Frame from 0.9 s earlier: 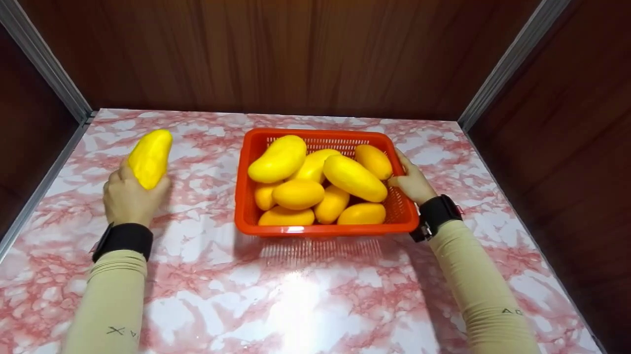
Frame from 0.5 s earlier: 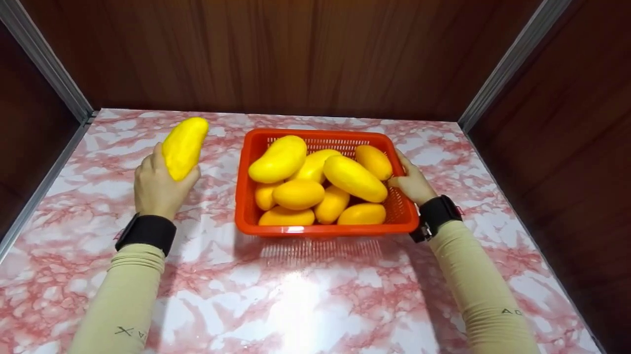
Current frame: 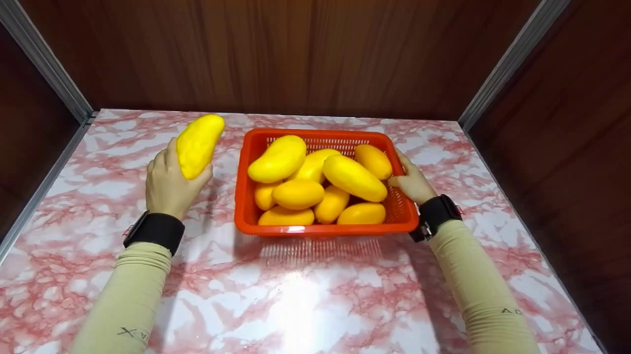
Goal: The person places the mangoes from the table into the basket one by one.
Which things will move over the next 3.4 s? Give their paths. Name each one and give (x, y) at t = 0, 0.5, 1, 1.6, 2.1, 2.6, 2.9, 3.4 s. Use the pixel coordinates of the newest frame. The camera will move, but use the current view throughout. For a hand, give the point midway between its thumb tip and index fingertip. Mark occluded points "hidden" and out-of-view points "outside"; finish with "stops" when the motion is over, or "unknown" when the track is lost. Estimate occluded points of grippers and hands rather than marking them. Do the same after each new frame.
large yellow mango: (199, 146) (235, 146) (260, 152) (283, 152) (300, 158) (307, 162) (308, 164) (314, 155)
left hand: (197, 150) (232, 149) (257, 153) (281, 154) (304, 161) (311, 164) (305, 165) (316, 161)

